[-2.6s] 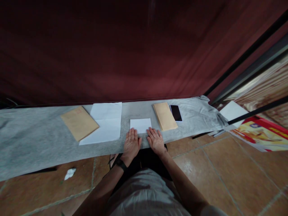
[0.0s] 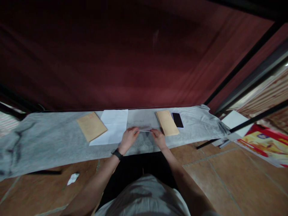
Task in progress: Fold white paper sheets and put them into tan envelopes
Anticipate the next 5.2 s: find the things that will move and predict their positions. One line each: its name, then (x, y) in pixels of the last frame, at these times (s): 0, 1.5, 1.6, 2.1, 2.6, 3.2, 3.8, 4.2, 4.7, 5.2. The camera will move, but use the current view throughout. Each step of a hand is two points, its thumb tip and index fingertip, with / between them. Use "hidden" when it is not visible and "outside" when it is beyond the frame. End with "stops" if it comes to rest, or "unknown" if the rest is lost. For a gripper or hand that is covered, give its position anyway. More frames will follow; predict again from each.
left hand: (138, 132)/(139, 131) (144, 134)/(143, 129) (148, 137)/(146, 130) (144, 138)/(140, 131) (141, 136)/(138, 129) (141, 141)/(139, 133) (142, 147)/(140, 140) (142, 147)/(140, 139) (143, 145)/(141, 137) (144, 137)/(144, 130)
right hand: (152, 132)/(149, 131) (144, 142)/(143, 135) (145, 142)/(143, 134) (149, 142)/(148, 134) (149, 142)/(148, 134) (140, 135)/(139, 130) (136, 136)/(134, 132) (138, 134)/(136, 129) (148, 135)/(149, 128) (148, 135)/(149, 128)

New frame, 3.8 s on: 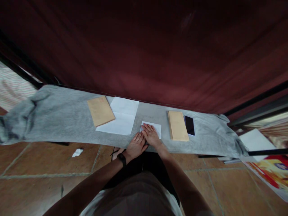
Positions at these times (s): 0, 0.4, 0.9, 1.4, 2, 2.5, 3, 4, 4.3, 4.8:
folded white paper: (151, 130) (151, 130) (150, 129) (150, 129) (150, 129) (151, 130) (151, 118) (151, 130) stops
left hand: (147, 145)/(147, 137) (147, 145)/(147, 136) (148, 143)/(148, 134) (151, 135)/(152, 127) (149, 144)/(151, 133) (149, 143)/(151, 134) (140, 134)/(139, 124) (150, 137)/(150, 129) (149, 137)/(150, 129) (149, 134)/(148, 125)
right hand: (143, 132)/(141, 127) (145, 130)/(144, 124) (155, 133)/(158, 126) (155, 134)/(158, 127) (155, 134)/(158, 127) (156, 130)/(156, 123) (160, 121)/(158, 120) (155, 138)/(154, 132) (154, 134)/(154, 129) (152, 135)/(154, 128)

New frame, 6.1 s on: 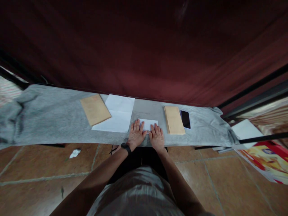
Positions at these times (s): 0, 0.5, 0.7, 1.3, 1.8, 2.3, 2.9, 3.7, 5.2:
left hand: (146, 132)/(143, 122) (144, 132)/(141, 123) (146, 138)/(147, 130) (144, 140)/(141, 130) (143, 141)/(143, 132) (147, 134)/(148, 126) (145, 130)/(144, 121) (142, 130)/(139, 122) (93, 121)/(88, 120)

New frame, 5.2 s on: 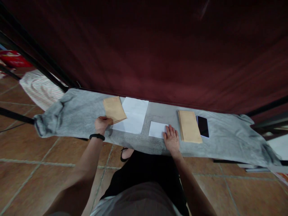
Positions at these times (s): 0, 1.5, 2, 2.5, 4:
tan envelope: (115, 110) (132, 124) stops
left hand: (111, 121)/(107, 119) (158, 146)/(158, 134) (157, 146)/(158, 134) (158, 145)/(158, 133) (160, 137)/(158, 126)
right hand: (164, 134)/(167, 127) (165, 134)/(167, 127) (157, 137)/(157, 130) (164, 138)/(167, 130) (167, 132)/(170, 125)

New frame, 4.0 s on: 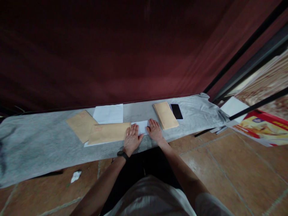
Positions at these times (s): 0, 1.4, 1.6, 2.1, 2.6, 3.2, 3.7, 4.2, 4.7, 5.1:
left hand: (142, 135)/(138, 126) (143, 136)/(141, 128) (141, 136)/(140, 128) (140, 135)/(140, 127) (146, 144)/(145, 135) (146, 145)/(146, 135) (147, 146)/(144, 135) (148, 137)/(145, 129) (145, 132)/(139, 124) (144, 132)/(139, 124)
right hand: (148, 128)/(149, 121) (154, 125)/(154, 122) (142, 130)/(141, 124) (149, 132)/(150, 125) (156, 142)/(154, 133) (159, 145)/(159, 134) (147, 140)/(145, 132) (151, 138)/(150, 130) (150, 134)/(148, 127) (147, 129)/(146, 122)

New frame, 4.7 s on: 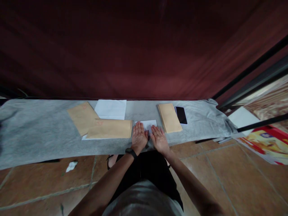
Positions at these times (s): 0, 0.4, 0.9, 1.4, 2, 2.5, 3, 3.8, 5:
left hand: (146, 132)/(141, 123) (145, 132)/(141, 123) (149, 136)/(147, 127) (149, 143)/(146, 132) (143, 148)/(140, 136) (142, 148)/(139, 137) (143, 149)/(140, 138) (136, 145)/(134, 134) (133, 144)/(128, 133)
right hand: (151, 135)/(150, 128) (148, 129)/(148, 122) (150, 129)/(152, 122) (148, 138)/(147, 130) (151, 137)/(151, 129) (138, 134)/(136, 128) (140, 136)/(139, 129) (153, 139)/(154, 130) (134, 129)/(132, 127)

